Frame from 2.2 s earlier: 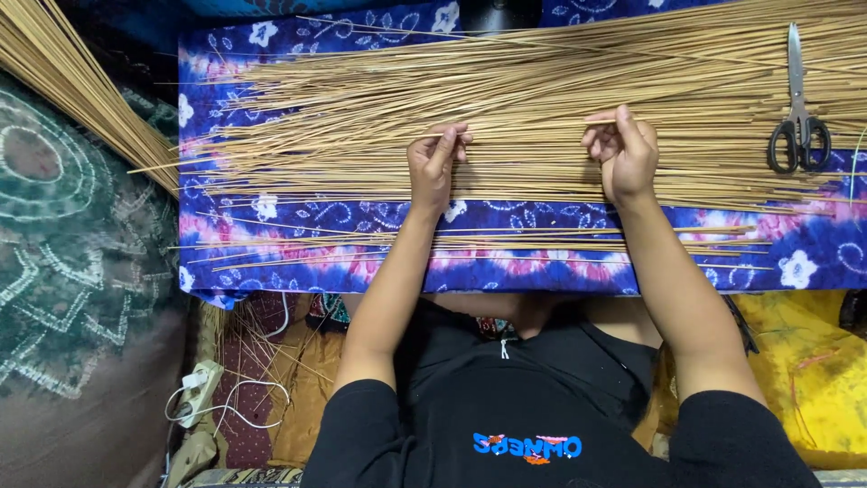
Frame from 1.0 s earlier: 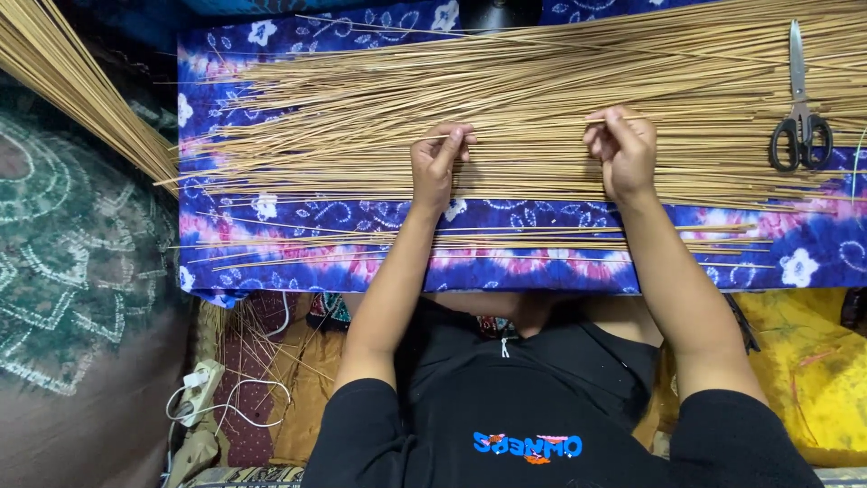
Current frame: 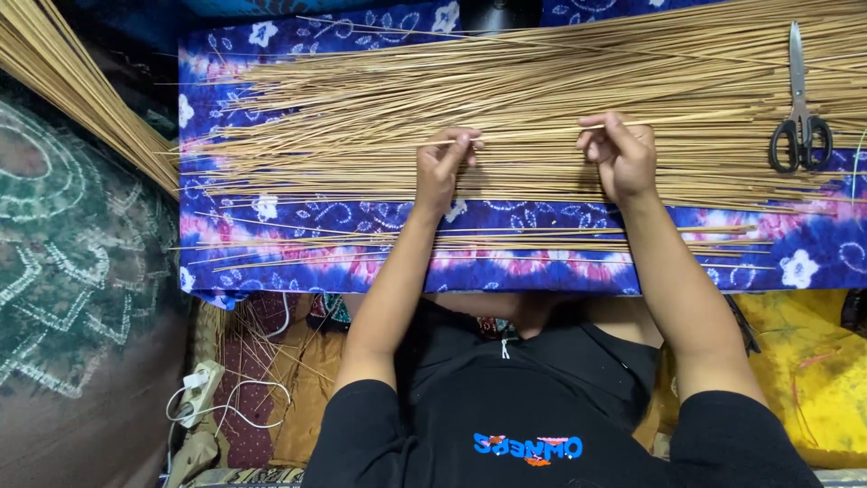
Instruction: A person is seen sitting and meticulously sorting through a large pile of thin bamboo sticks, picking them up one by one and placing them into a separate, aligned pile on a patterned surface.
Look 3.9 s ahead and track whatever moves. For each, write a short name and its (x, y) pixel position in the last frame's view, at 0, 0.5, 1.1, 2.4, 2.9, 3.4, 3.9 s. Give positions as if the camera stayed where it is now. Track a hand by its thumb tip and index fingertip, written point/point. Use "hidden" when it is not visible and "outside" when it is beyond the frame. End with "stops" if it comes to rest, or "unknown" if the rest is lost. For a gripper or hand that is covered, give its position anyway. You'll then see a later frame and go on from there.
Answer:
left hand: (467, 136)/(479, 135) (468, 134)/(479, 133) (450, 130)/(465, 128) (455, 131)/(469, 130) (453, 130)/(467, 129) (440, 127)/(454, 126) (435, 128)/(449, 125)
right hand: (612, 114)/(584, 120) (625, 107)/(598, 119) (654, 105)/(625, 112) (613, 111)/(590, 117) (621, 109)/(597, 116) (656, 98)/(624, 108) (647, 101)/(622, 108)

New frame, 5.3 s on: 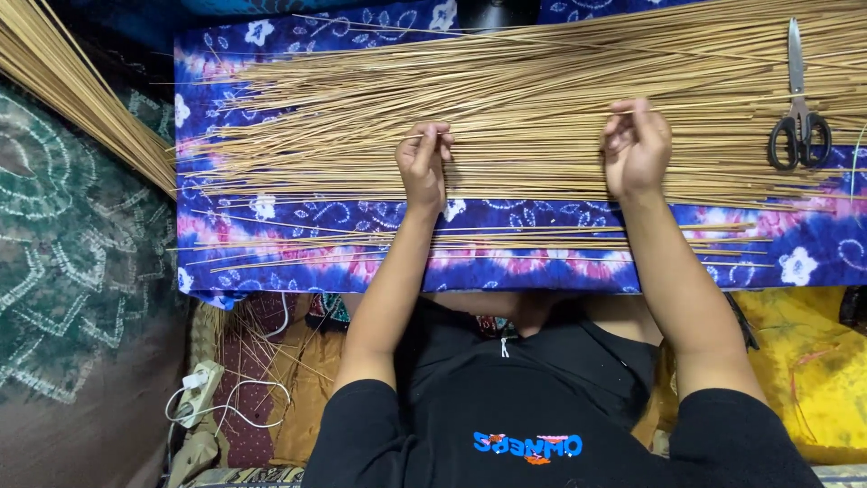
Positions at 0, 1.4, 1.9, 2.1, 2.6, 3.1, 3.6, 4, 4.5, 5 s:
left hand: (430, 127)/(444, 126) (426, 128)/(439, 128) (439, 130)/(454, 128) (464, 137)/(479, 135) (463, 137)/(476, 134) (459, 135)/(472, 133) (455, 134)/(470, 132) stops
right hand: (642, 100)/(614, 103) (656, 97)/(623, 104) (652, 100)/(622, 105) (605, 114)/(582, 120) (602, 120)/(590, 122) (612, 123)/(600, 114) (607, 115)/(600, 128) (612, 105)/(609, 142) (606, 110)/(608, 115) (599, 119)/(589, 119)

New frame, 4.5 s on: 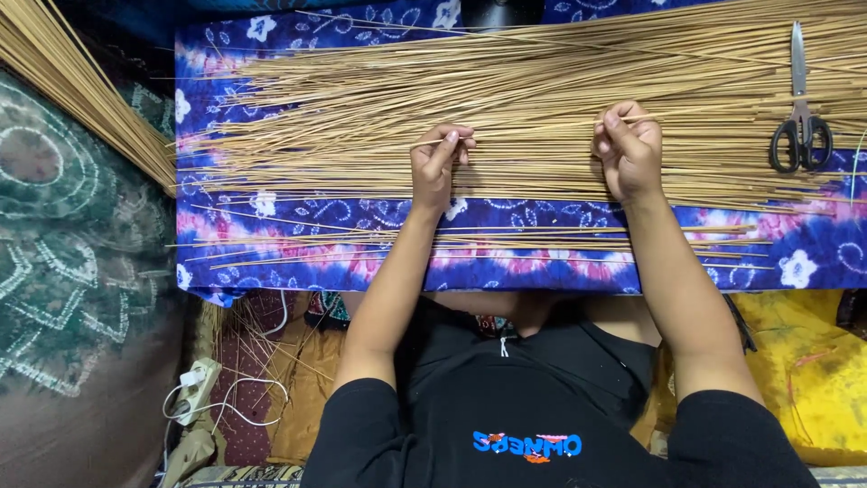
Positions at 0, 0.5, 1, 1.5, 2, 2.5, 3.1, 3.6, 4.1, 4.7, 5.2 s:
left hand: (455, 133)/(471, 131) (452, 131)/(467, 129) (460, 134)/(473, 131) (464, 135)/(477, 134) (445, 128)/(457, 126) (459, 134)/(472, 132) (439, 129)/(452, 125) (453, 131)/(468, 129) (471, 136)/(485, 133) (455, 129)/(469, 128) (442, 126)/(457, 126)
right hand: (608, 111)/(610, 117) (601, 120)/(591, 120) (614, 113)/(595, 118) (608, 114)/(588, 121) (618, 107)/(598, 116) (613, 108)/(596, 116) (652, 101)/(622, 109) (637, 101)/(615, 109) (618, 108)/(600, 116) (632, 108)/(604, 113) (648, 105)/(622, 108)

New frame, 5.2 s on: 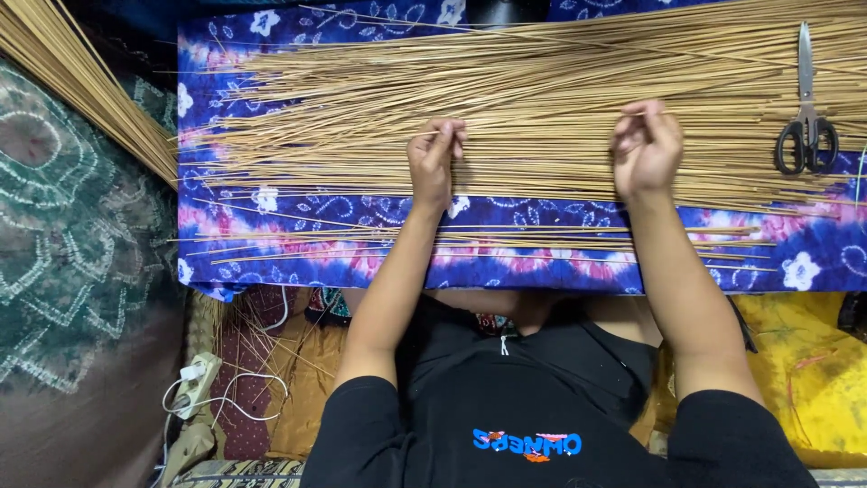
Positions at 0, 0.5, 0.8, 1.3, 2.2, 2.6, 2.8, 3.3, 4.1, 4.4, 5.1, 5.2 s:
thin bamboo stick: (507, 125) (510, 129) (513, 146) (507, 130) (500, 137) (500, 135) (490, 130) (444, 145) (471, 149) (488, 131) (460, 174) (461, 181)
left hand: (446, 122)/(461, 122) (456, 124)/(474, 129) (469, 132)/(482, 142) (462, 127)/(478, 129) (478, 132)/(491, 135) (478, 131)/(490, 135) (454, 123)/(469, 127) (481, 138)/(489, 146) (482, 140)/(493, 143) (456, 123)/(472, 123) (430, 172)/(449, 174) (429, 179)/(447, 180)
right hand: (654, 104)/(627, 106) (618, 111)/(593, 118) (616, 113)/(594, 126) (631, 106)/(604, 111) (603, 121)/(581, 125) (604, 118)/(580, 124) (646, 101)/(612, 107) (606, 116)/(582, 127) (605, 119)/(581, 130) (599, 119)/(575, 122) (591, 169)/(592, 169) (591, 176)/(592, 177)

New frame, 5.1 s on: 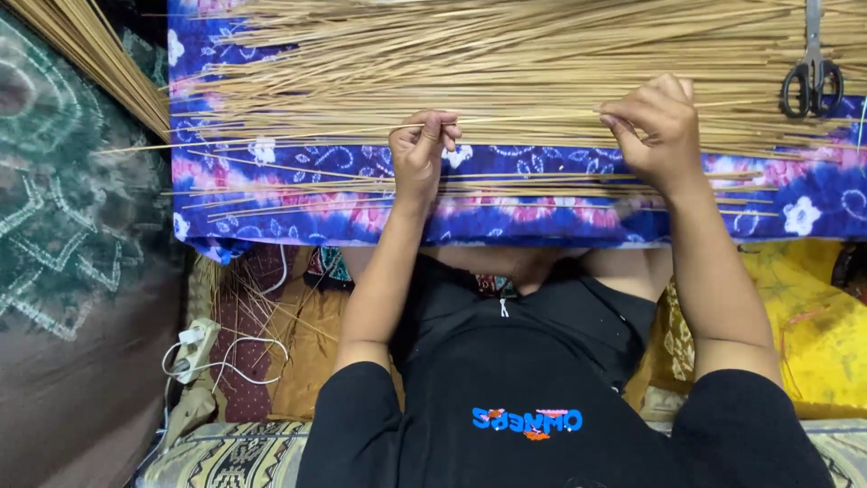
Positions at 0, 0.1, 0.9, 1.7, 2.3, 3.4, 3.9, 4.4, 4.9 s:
thin bamboo stick: (467, 119) (468, 126) (465, 180) hidden hidden hidden hidden hidden hidden
left hand: (437, 115)/(456, 119) (436, 123)/(454, 124) (490, 183)/(496, 182) (520, 97)/(518, 91) (517, 90)/(513, 87) (473, 69)/(488, 69) (461, 65)/(476, 67) (490, 72)/(503, 71) (480, 71)/(493, 70)
right hand: (599, 113)/(601, 113) (599, 119)/(600, 121) (606, 181)/(606, 177) (574, 92)/(572, 79) (563, 91)/(569, 87) (572, 75)/(563, 68) (595, 63)/(575, 55) (601, 64)/(580, 63) (622, 56)/(600, 60)

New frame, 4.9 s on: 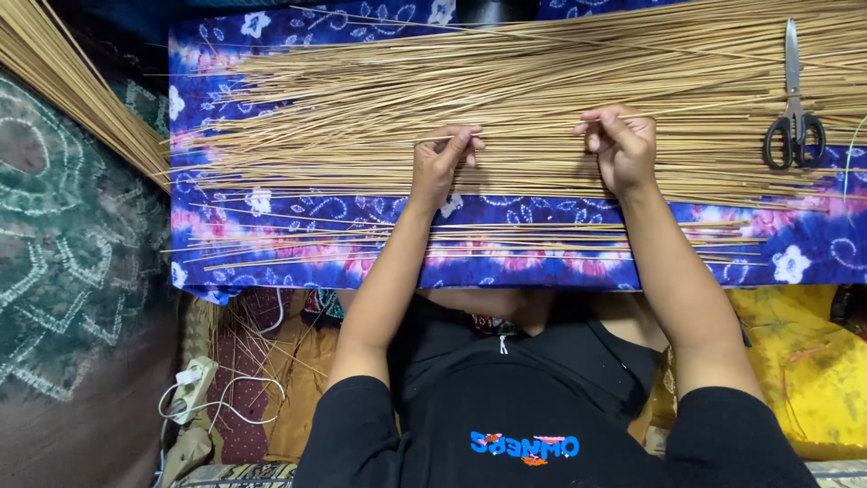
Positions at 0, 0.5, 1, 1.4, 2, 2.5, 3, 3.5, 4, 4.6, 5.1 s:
left hand: (467, 129)/(480, 127) (464, 127)/(476, 123) (450, 123)/(462, 124) (469, 130)/(479, 129) (445, 126)/(458, 123) (439, 124)/(453, 121) (466, 128)/(476, 127) (464, 127)/(473, 126) (470, 129)/(477, 131) (450, 127)/(464, 128) (433, 123)/(444, 125)
right hand: (606, 111)/(586, 114) (605, 109)/(584, 111) (616, 103)/(600, 111) (591, 114)/(573, 118) (641, 101)/(623, 107) (648, 101)/(631, 103) (611, 106)/(594, 111) (612, 108)/(595, 111) (584, 125)/(571, 122) (592, 122)/(573, 121) (629, 101)/(609, 106)

